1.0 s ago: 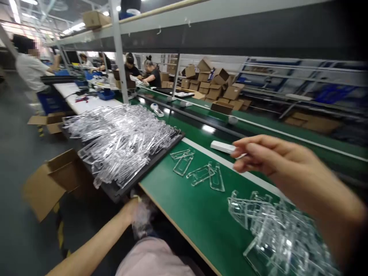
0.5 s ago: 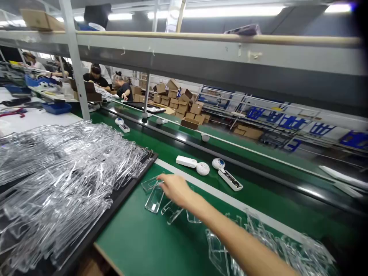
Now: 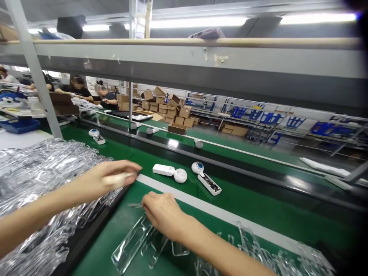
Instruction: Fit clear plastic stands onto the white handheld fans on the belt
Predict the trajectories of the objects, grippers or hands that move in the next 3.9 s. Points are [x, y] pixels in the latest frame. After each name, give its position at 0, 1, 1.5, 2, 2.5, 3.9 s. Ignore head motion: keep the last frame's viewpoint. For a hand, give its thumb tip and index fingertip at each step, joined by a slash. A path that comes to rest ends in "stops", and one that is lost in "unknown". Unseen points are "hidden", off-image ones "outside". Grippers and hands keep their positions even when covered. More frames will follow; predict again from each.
white handheld fan: [171, 172] [193, 162] [205, 176] [206, 171] [202, 162] [183, 162]
clear plastic stand: [139, 205] [227, 173] [215, 182] [212, 182] [214, 176] [187, 167]
clear plastic stand: [180, 247] [180, 247] [180, 247] [180, 247] [180, 247] [179, 224]
left hand: [149, 174]/[149, 164] [193, 140]/[191, 140] [204, 151]/[202, 152] [209, 151]/[205, 153] [215, 159]/[209, 162] unknown
right hand: [150, 208]/[146, 210] [225, 178]/[230, 165] [228, 194]/[215, 170] [211, 189]/[209, 171] [214, 181]/[216, 164] [176, 230]/[179, 203]

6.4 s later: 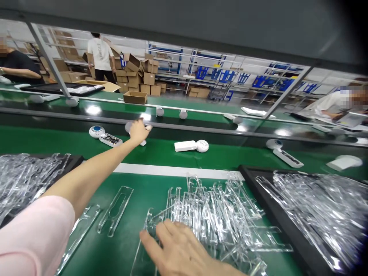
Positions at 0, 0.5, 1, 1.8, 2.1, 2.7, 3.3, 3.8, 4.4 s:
white handheld fan: [137, 132] outside stops
white handheld fan: [191, 146] [191, 143] [174, 143] [80, 119] [57, 131] [85, 134] [104, 121] [117, 143] [127, 131]
clear plastic stand: [142, 140] outside stops
clear plastic stand: [145, 242] [156, 216] [166, 194] [139, 180] [142, 176] [137, 143] [138, 140] [158, 150] [156, 142]
left hand: [153, 128]/[146, 126] [190, 156]/[196, 144] [187, 149]/[192, 138] [98, 88]/[115, 93] [91, 96]/[112, 101] [113, 109]/[117, 110] [133, 114]/[136, 113] [160, 144]/[154, 129] [153, 130]/[150, 126]

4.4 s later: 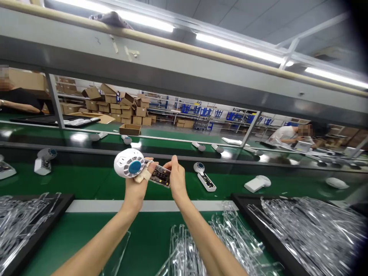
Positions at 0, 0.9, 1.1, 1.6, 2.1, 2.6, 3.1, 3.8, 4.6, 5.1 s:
white handheld fan: [142, 169] [137, 177] [135, 163] [99, 170] [88, 168] stops
white handheld fan: [204, 176] [204, 176] [204, 176] [204, 176] [170, 174] [176, 168] [157, 169] [141, 170] [108, 168] [76, 174]
clear plastic stand: [160, 176] [157, 171] [143, 171] [106, 177] [93, 172] stops
clear plastic stand: [120, 253] [120, 253] [120, 253] outside [187, 187] [186, 178] [161, 179] [163, 172] [114, 174] [83, 178]
clear plastic stand: outside outside outside outside outside outside outside outside outside [87, 258]
left hand: [156, 165]/[153, 161] [156, 170]/[153, 164] [141, 161]/[141, 160] [111, 153]/[115, 152] [171, 160]/[164, 163] [173, 153]/[167, 151] [168, 153]/[156, 143] [164, 167]/[159, 155] [117, 162]/[110, 163] [151, 161]/[150, 159]
right hand: [174, 155]/[163, 171] [174, 153]/[164, 165] [153, 164]/[149, 171] [118, 268]/[104, 257] [190, 195]/[184, 186] [185, 182]/[185, 169] [161, 189]/[166, 168] [177, 152]/[166, 166] outside/[65, 263] outside/[92, 271]

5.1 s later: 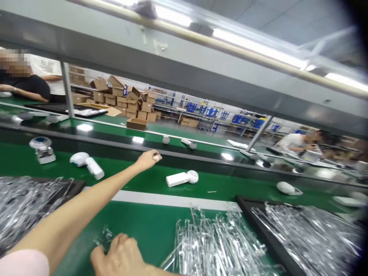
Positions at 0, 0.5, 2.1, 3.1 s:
white handheld fan: [182, 179] [174, 175] [166, 184] hidden
clear plastic stand: [105, 241] hidden [199, 184] hidden
left hand: [160, 157]/[159, 155] [191, 181]/[190, 170] [189, 183]/[183, 169] [169, 198]/[172, 171]

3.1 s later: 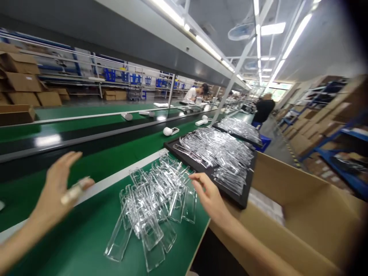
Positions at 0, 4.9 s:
left hand: [90, 182]/[81, 154] [270, 240]/[255, 242]

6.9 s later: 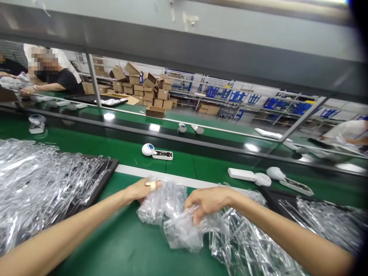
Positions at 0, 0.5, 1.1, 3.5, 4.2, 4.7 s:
white handheld fan: [157, 152] [157, 152] [157, 152] [157, 152] [94, 139] [114, 130]
clear plastic stand: [163, 155] [163, 155] [163, 155] [163, 155] [91, 138] [114, 131]
clear plastic stand: hidden hidden hidden [122, 188] [97, 136] [122, 125]
bagged bundle of clear stands: [173, 213] [166, 217] [164, 224] [161, 215] stops
left hand: [164, 182]/[157, 187] [159, 187]/[157, 179] [149, 171]/[145, 173] unknown
right hand: [194, 223]/[190, 220] [182, 203]/[173, 200] [185, 213]/[175, 208] [130, 181]/[125, 184] [95, 140]/[99, 137] [120, 138]/[124, 138]

